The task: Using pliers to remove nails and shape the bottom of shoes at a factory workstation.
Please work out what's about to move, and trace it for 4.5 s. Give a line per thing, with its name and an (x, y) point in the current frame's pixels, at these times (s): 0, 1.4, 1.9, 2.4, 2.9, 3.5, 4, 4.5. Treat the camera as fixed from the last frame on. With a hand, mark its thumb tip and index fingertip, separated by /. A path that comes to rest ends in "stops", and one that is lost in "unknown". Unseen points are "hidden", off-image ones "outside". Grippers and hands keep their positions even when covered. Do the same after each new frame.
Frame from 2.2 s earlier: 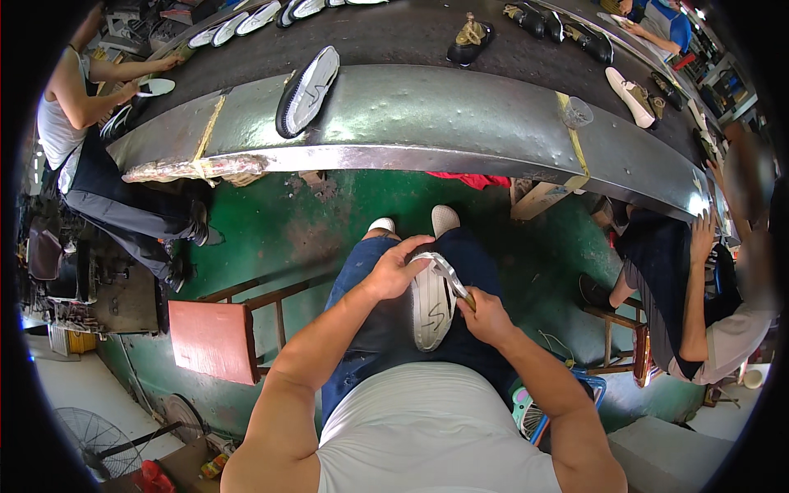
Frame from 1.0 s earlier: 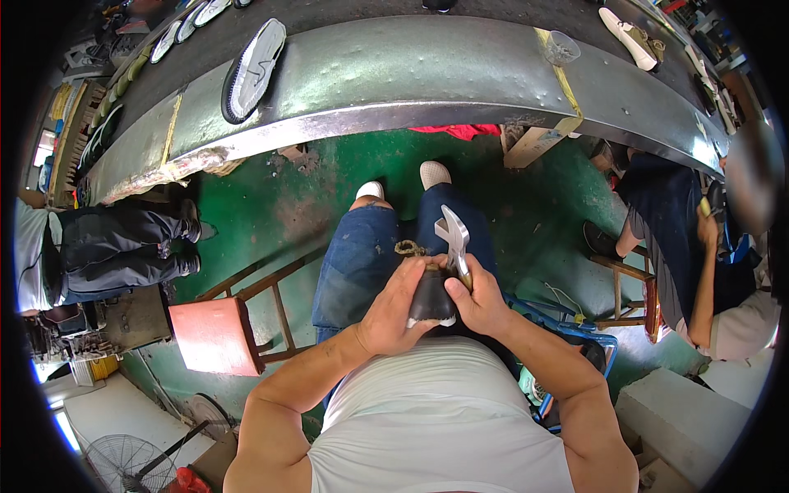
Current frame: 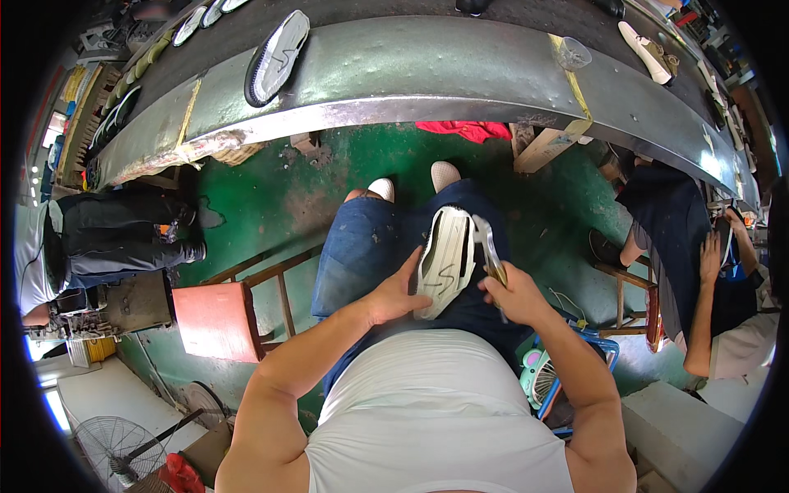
metal lasting pliers: (491, 255) (467, 244) (464, 228) (464, 255) (498, 257) (467, 264) (451, 264) (450, 252)
black shoe with white bottom: (445, 263) (443, 246) (438, 249) (438, 252) (419, 244) (445, 261) (437, 254) (433, 256)
left hand: (427, 303)/(421, 250) (435, 258)/(432, 228) (433, 264)/(442, 237) (435, 286)/(416, 235) (446, 199)/(437, 172) (423, 259)/(427, 254) (426, 244)/(419, 228) (427, 250)/(415, 222)
right hand: (487, 286)/(488, 278) (482, 259)/(490, 252) (467, 239)/(481, 250) (466, 274)/(476, 286) (488, 283)/(485, 267) (485, 289)/(493, 280) (457, 289)/(465, 289) (456, 271)/(462, 273)

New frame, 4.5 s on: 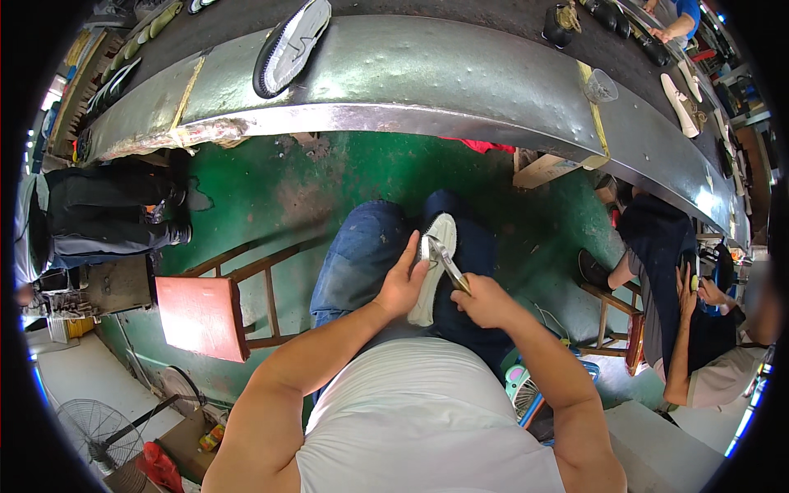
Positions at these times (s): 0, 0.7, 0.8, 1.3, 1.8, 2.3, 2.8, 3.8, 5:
metal lasting pliers: (450, 267) (460, 236) (459, 233) (451, 252) (460, 300) (462, 312) (487, 235) (534, 94) (434, 221)
black shoe with white bottom: (432, 269) (439, 273) (438, 274) (437, 270) (433, 267) (442, 266) (427, 255) outside outside
black shoe with white bottom: (291, 48) (291, 48) (291, 48) (291, 48) (291, 48) (291, 48) (291, 48) (291, 48) (429, 279)
left hand: (426, 263)/(416, 233) (435, 271)/(436, 241) (436, 271)/(433, 237) (438, 265)/(419, 233) (442, 264)/(436, 239) (432, 292)/(416, 255) (414, 271)/(418, 247) outside (439, 237)/(446, 218)
right hand: (454, 288)/(460, 290) (463, 247)/(468, 268) (464, 243)/(468, 265) (455, 265)/(469, 274) (475, 323)/(479, 320) (479, 332)/(485, 325) (496, 265)/(506, 255) (539, 112)/(556, 98) (451, 237)/(453, 213)

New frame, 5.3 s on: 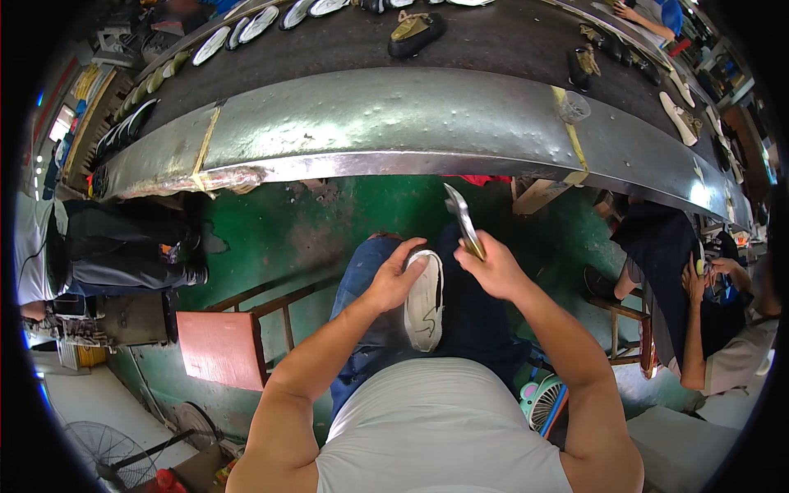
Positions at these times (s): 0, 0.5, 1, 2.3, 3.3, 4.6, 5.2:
metal lasting pliers: (466, 224) (450, 291) (451, 285) (466, 276) (453, 308) (458, 274) (504, 294)
black shoe with white bottom: (423, 299) (422, 304) (422, 303) (432, 299) (445, 300) (441, 297) (441, 269)
left hand: (424, 261)/(425, 245) (418, 269)/(418, 246) (420, 264)/(420, 242) (415, 291)/(423, 273) (423, 293)/(430, 283) (430, 307)/(417, 284) (451, 263)/(437, 229)
right hand: (461, 254)/(465, 249) (451, 319)/(449, 313) (448, 306)/(452, 311) (443, 298)/(454, 298) (476, 328)/(480, 320) (463, 290)/(476, 295) (492, 321)/(491, 309)

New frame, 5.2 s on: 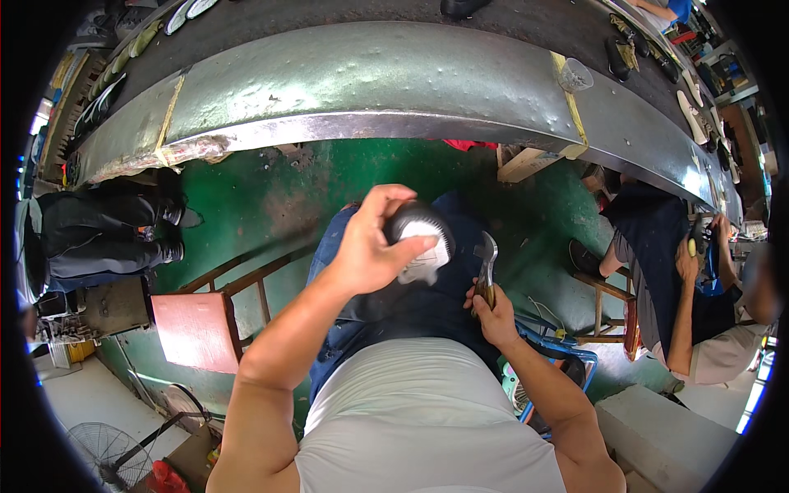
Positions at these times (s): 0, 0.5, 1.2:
metal lasting pliers: (487, 269) (462, 284) (457, 282)
black shoe with white bottom: (419, 244) (419, 273) (429, 271)
left hand: (429, 239)/(414, 199) (408, 271)/(405, 258) (416, 261)/(406, 270)
right hand: (474, 297)/(472, 284) (468, 310)/(465, 306) (463, 307)/(464, 311)

